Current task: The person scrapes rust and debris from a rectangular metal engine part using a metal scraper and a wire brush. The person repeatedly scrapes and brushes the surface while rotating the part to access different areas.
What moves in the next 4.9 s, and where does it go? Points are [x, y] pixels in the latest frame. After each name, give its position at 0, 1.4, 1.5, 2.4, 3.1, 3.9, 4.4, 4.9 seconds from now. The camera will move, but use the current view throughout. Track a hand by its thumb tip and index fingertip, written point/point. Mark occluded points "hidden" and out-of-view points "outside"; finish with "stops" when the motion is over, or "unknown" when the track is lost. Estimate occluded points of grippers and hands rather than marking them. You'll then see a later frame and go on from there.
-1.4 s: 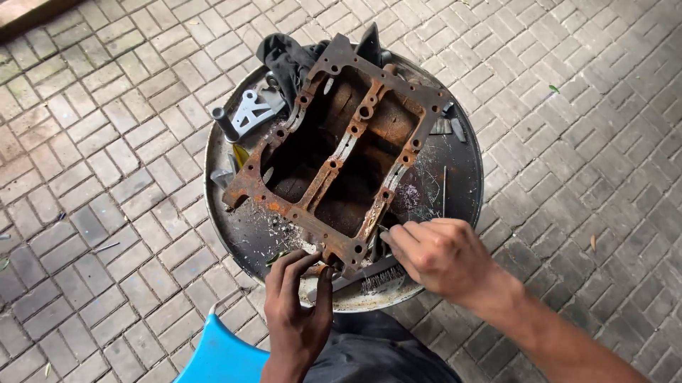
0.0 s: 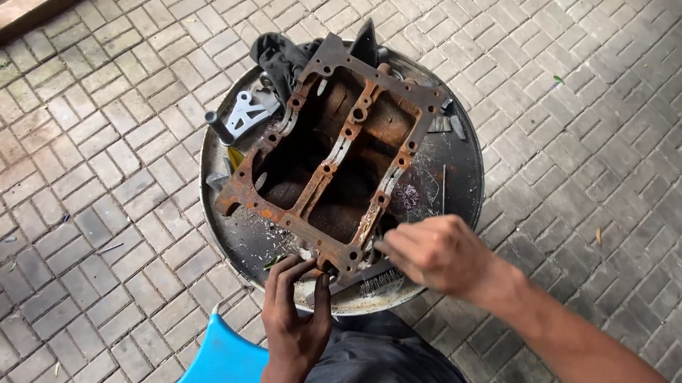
flat metal scraper blade: [379, 244] [389, 218] [417, 187] [406, 159] [401, 164] [399, 168] [409, 168] [401, 180]
right hand: [381, 244]/[399, 259] [390, 227]/[396, 235] [418, 191]/[421, 198] [427, 172]/[412, 158] [416, 182]/[408, 169] [414, 178]/[405, 172] [426, 179]/[414, 167] [411, 197]/[404, 181]

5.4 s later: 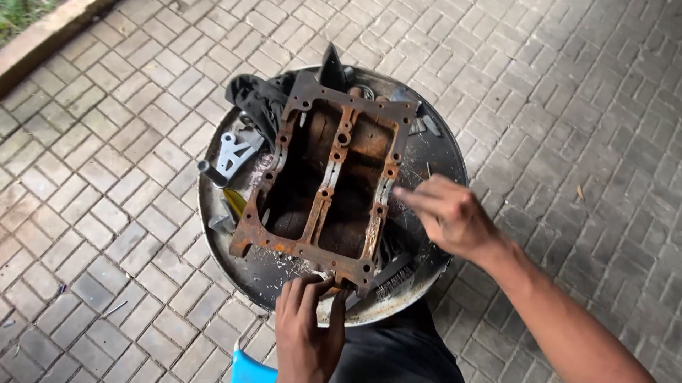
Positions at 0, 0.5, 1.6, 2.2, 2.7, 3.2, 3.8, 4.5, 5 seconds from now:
flat metal scraper blade: [392, 190] [395, 205] [386, 191] [385, 196] [385, 199] [386, 192] [379, 211] [378, 212] [380, 206]
left hand: [345, 294]/[334, 288] [361, 270]/[359, 267] [359, 197]/[362, 195] [370, 204]/[366, 194] [355, 201]/[361, 208] [370, 199]/[363, 203] [362, 209]/[361, 211] [350, 207]/[356, 212] [361, 203]/[356, 212]
right hand: [415, 200]/[394, 190] [416, 214]/[398, 199] [400, 199]/[396, 187] [403, 205]/[400, 193] [403, 204]/[396, 205] [405, 200]/[398, 192] [397, 220]/[390, 212] [398, 221]/[389, 216] [399, 216]/[391, 208]

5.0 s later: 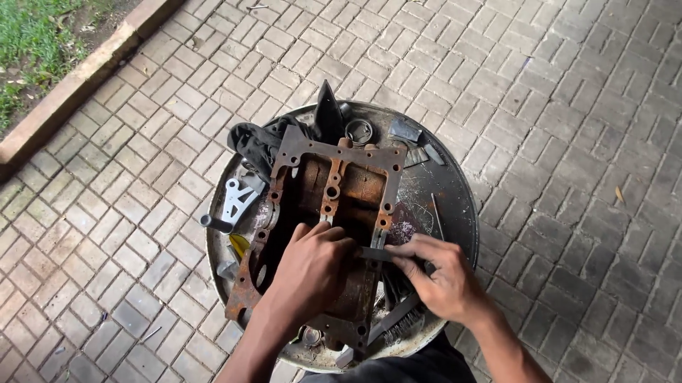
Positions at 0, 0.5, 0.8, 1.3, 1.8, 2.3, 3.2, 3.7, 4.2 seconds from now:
left hand: [355, 253]/[352, 261] [358, 253]/[355, 253] [356, 254]/[351, 257] [366, 266]/[360, 260] [352, 261]/[355, 248] [365, 267]/[361, 261] [359, 260]/[359, 254] [357, 262]/[355, 255] [341, 261]/[352, 241]
right hand: [395, 265]/[387, 255] [396, 264]/[387, 252] [392, 262]/[384, 251] [399, 276]/[389, 265] [393, 271]/[384, 258] [399, 278]/[389, 266] [397, 273]/[386, 260] [393, 267]/[385, 253] [393, 256]/[386, 244]

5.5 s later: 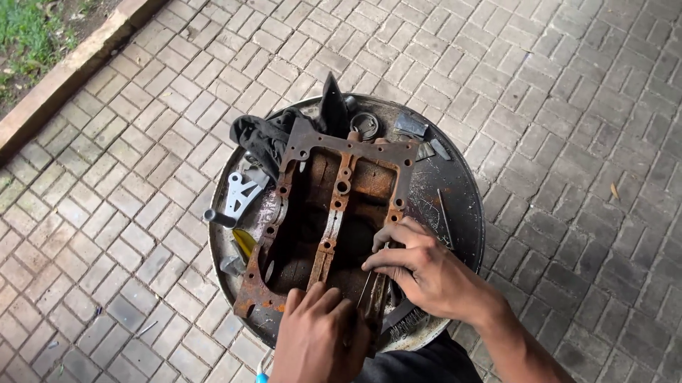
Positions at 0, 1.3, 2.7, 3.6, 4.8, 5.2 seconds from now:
flat metal scraper blade: [368, 287] [371, 285] [363, 279] [385, 312] [398, 296] [396, 285]
left hand: [363, 315]/[347, 330] [369, 307]/[353, 327] [363, 294]/[348, 315] [381, 314]/[375, 316] [259, 255]/[235, 248] [250, 257]/[234, 249]
right hand: [385, 271]/[364, 268] [388, 262]/[369, 265] [373, 265]/[363, 256] [393, 320]/[386, 324] [394, 300]/[400, 306] [393, 295]/[405, 303]

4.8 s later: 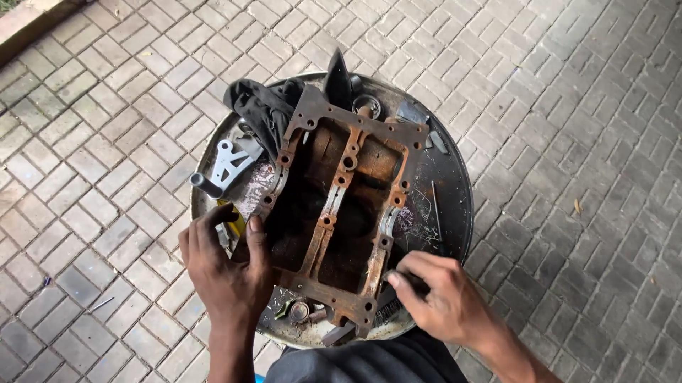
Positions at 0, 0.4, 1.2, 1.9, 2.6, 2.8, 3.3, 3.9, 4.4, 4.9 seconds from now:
flat metal scraper blade: [396, 277] [395, 266] [392, 271] [395, 289] [441, 248] [460, 267] [423, 283] [390, 310] [359, 286] [357, 267]
left hand: [256, 222]/[230, 212] [248, 222]/[230, 212] [248, 225]/[231, 215] [246, 225]/[231, 212] [318, 285]/[289, 237] outside/[426, 372] outside/[367, 322] [353, 332]/[362, 314] [332, 302]/[347, 273] [335, 282]/[348, 256]
right hand: [393, 280]/[397, 287] [392, 275]/[401, 284] [398, 277]/[401, 290] [396, 296]/[401, 305] [440, 261]/[439, 267] [462, 275]/[467, 298] [417, 300]/[415, 282] [372, 305]/[370, 306] [364, 316]/[364, 289] [356, 288]/[352, 273]

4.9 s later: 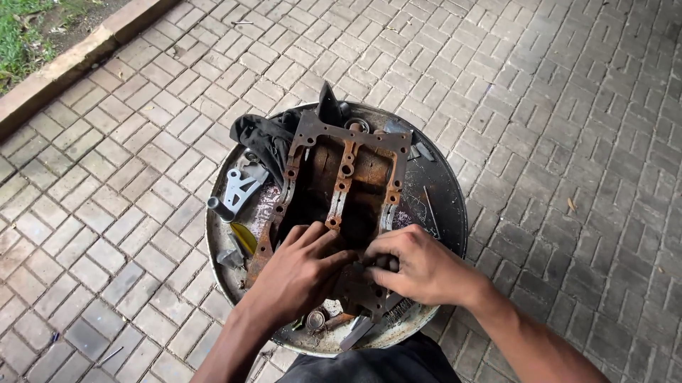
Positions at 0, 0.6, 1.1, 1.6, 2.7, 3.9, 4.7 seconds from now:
flat metal scraper blade: [364, 259] [364, 247] [362, 242] [364, 242] [359, 231] [361, 243] [362, 246]
left hand: [347, 274]/[355, 250] [346, 261]/[358, 240] [337, 259]/[344, 257] [343, 250]/[346, 252] [334, 242]/[349, 237] [330, 251]/[346, 255] [340, 251]/[350, 254]
right hand: [366, 276]/[361, 265] [368, 265]/[368, 270] [375, 265]/[363, 251] [380, 250]/[366, 236] [373, 246]/[362, 232] [378, 253]/[363, 247] [367, 256]/[364, 255]

